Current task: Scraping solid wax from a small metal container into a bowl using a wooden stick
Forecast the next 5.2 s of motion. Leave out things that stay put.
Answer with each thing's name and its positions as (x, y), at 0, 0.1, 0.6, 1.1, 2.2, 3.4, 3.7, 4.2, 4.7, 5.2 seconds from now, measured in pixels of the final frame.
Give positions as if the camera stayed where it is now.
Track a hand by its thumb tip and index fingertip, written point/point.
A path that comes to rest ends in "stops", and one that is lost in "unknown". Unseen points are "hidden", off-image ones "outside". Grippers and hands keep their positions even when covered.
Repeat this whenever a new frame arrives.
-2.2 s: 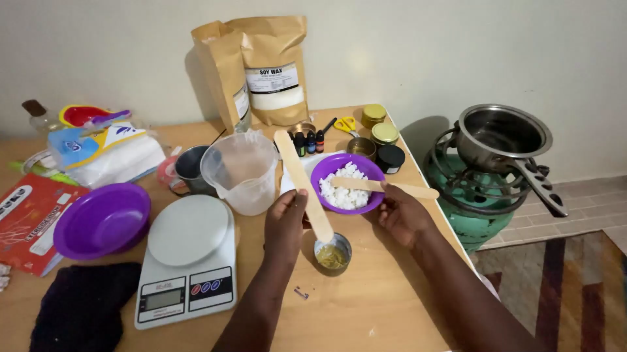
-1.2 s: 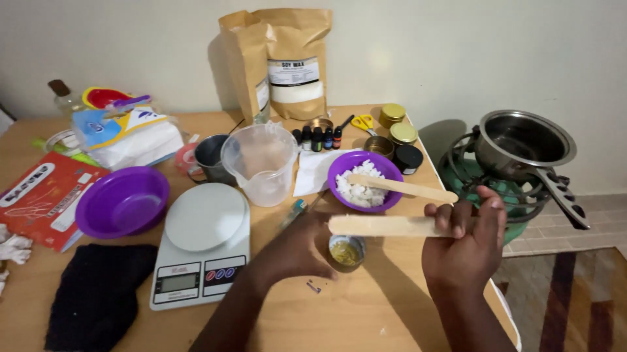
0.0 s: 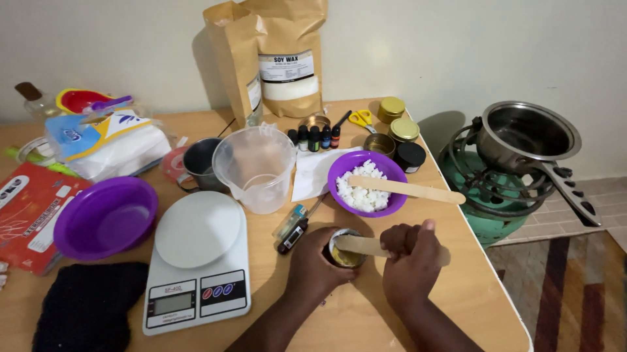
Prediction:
flat wooden stick: (390, 249) (393, 246) (377, 226) (397, 236) (380, 230) (395, 233) (389, 228) (380, 239) (397, 248) (392, 256)
small metal tin with wax residue: (346, 249) (347, 249) (352, 251) (353, 249) (360, 259) (356, 257) (358, 259) (366, 269) (357, 265) (358, 256)
left hand: (361, 267)/(353, 239) (358, 272)/(350, 240) (360, 279)/(352, 234) (362, 270)/(352, 239) (362, 287)/(361, 246) (371, 282)/(362, 247) (369, 283)/(357, 239) (373, 299)/(361, 267) (365, 314)/(350, 234) (372, 276)/(366, 249)
right hand: (429, 222)/(415, 256) (439, 217)/(421, 253) (414, 179)/(409, 214) (436, 209)/(423, 243) (405, 183)/(408, 212) (418, 201)/(411, 232) (406, 191)/(407, 222) (393, 192)/(400, 220) (414, 212)/(412, 247) (415, 240)/(409, 265)

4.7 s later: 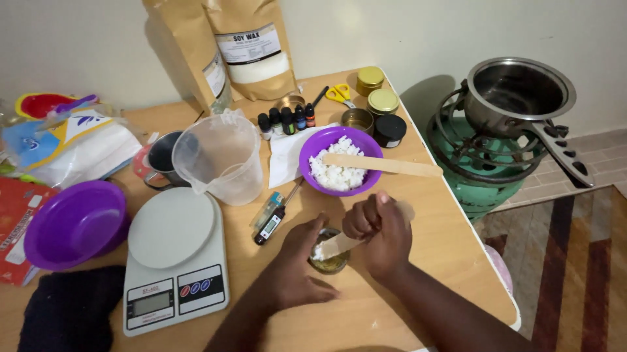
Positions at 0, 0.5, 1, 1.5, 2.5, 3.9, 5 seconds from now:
flat wooden stick: (362, 232) (358, 240) (366, 220) (352, 220) (364, 251) (346, 237) (370, 236)
left hand: (339, 300)/(322, 218) (341, 261)/(336, 234) (342, 260)/(329, 231) (342, 282)/(339, 246) (349, 273)/(336, 251) (339, 284)/(331, 257) (349, 277)/(342, 239)
right hand: (378, 193)/(379, 229) (379, 223)/(376, 248) (388, 187)/(382, 222) (354, 182)/(369, 208) (376, 223)/(376, 260) (344, 213)/(356, 236) (396, 199)/(394, 233)

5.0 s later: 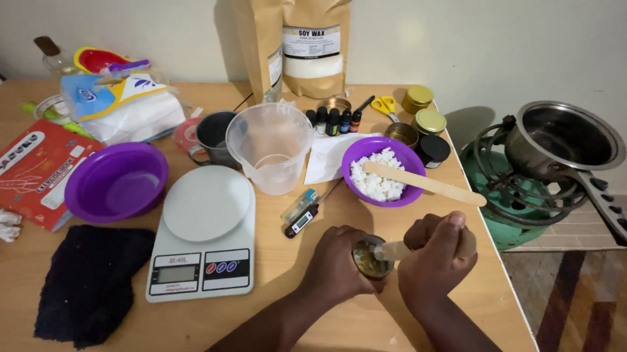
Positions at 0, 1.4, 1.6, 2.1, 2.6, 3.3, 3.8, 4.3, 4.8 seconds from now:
flat wooden stick: (421, 248) (421, 254) (421, 253) (424, 243) (409, 248) (417, 248) (417, 238) (405, 248) (411, 249)
small metal tin with wax residue: (372, 257) (371, 251) (370, 250) (372, 253) (374, 269) (372, 250) (375, 256) (370, 279) (365, 257)
left hand: (382, 286)/(378, 246) (380, 277)/(373, 241) (381, 274)/(372, 243) (381, 281)/(374, 244) (376, 297)/(374, 265) (379, 276)/(362, 240) (381, 286)/(374, 241) (368, 312)/(368, 274) (359, 301)/(349, 206)
right hand: (456, 216)/(447, 250) (450, 227)/(434, 264) (449, 226)/(427, 261) (457, 215)/(445, 248) (403, 231)/(406, 260) (443, 214)/(428, 253) (446, 202)/(439, 239) (435, 220)/(419, 250) (440, 218)/(425, 249)

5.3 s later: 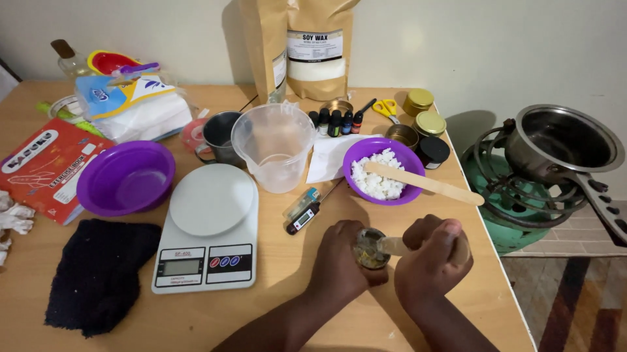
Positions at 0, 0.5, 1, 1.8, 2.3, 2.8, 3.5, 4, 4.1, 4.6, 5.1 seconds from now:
flat wooden stick: (421, 248) (419, 246) (404, 245) (412, 252) (407, 271) (403, 252) (381, 251) (418, 268) (420, 266) (408, 254) (395, 240)
small metal tin with wax residue: (371, 249) (373, 256) (370, 264) (365, 271) (371, 264) (364, 265) (365, 266) (368, 260) (369, 260) (367, 265) (365, 265)
left hand: (380, 273)/(369, 237) (381, 282)/(372, 255) (373, 288)/(367, 266) (352, 304)/(371, 223) (381, 287)/(368, 261) (368, 289)/(359, 270) (367, 295)/(368, 263) (375, 289)/(372, 257) (376, 293)/(367, 264) (374, 289)/(363, 268) (367, 291)/(361, 269)
right hand: (452, 221)/(429, 254) (445, 220)/(426, 251) (423, 229)/(407, 253) (436, 217)/(434, 249) (426, 246)/(409, 280) (425, 230)/(417, 261) (382, 241)/(388, 261) (465, 246)/(437, 277) (462, 243)/(437, 275) (435, 227)/(432, 259) (411, 215)/(415, 243)

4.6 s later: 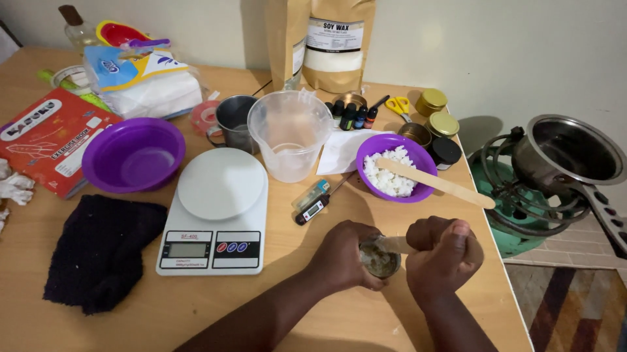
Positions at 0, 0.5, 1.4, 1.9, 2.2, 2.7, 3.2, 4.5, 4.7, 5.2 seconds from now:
flat wooden stick: (425, 248) (415, 233) (434, 243) (426, 239) (424, 233) (416, 226) (403, 267) (403, 264) (402, 269) (409, 259)
small metal tin with wax residue: (379, 257) (377, 258) (381, 250) (380, 250) (378, 249) (385, 259) (372, 241) stops
left hand: (385, 282)/(374, 260) (378, 284)/(373, 262) (390, 277)/(384, 255) (391, 278)/(378, 245) (392, 271)/(383, 246) (391, 293)/(380, 255) (388, 262)/(369, 228) (388, 252)/(371, 235) (380, 261)/(369, 226) (385, 262)/(372, 233)
right hand: (457, 223)/(449, 255) (435, 209)/(433, 238) (470, 206)/(457, 241) (460, 211)/(439, 242) (459, 206)/(445, 236) (452, 187)/(441, 218) (396, 268)/(399, 274) (405, 245)/(399, 242) (405, 253)/(406, 242) (408, 250)/(435, 245)

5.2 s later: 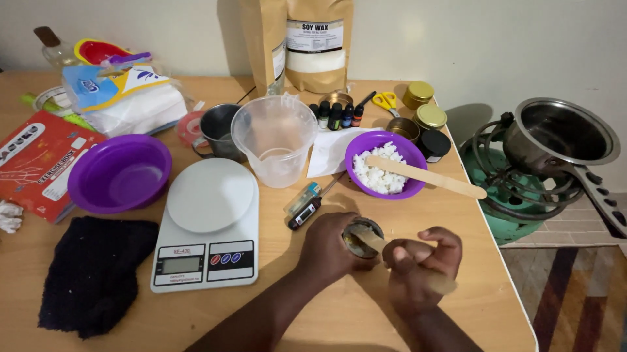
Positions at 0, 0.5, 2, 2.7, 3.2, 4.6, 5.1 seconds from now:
flat wooden stick: (402, 258) (410, 230) (410, 227) (416, 247) (402, 222) (406, 223) (416, 240)
left hand: (379, 262)/(364, 234) (380, 274)/(368, 239) (378, 263)/(363, 222) (388, 262)/(365, 224) (381, 264)/(367, 224) (377, 264)/(367, 228) (376, 265)/(375, 218)
right hand: (399, 250)/(426, 242) (416, 225)/(423, 196) (475, 198)/(449, 228) (437, 224)/(431, 254) (439, 196)/(419, 227) (452, 191)/(422, 222) (445, 212)/(446, 244)

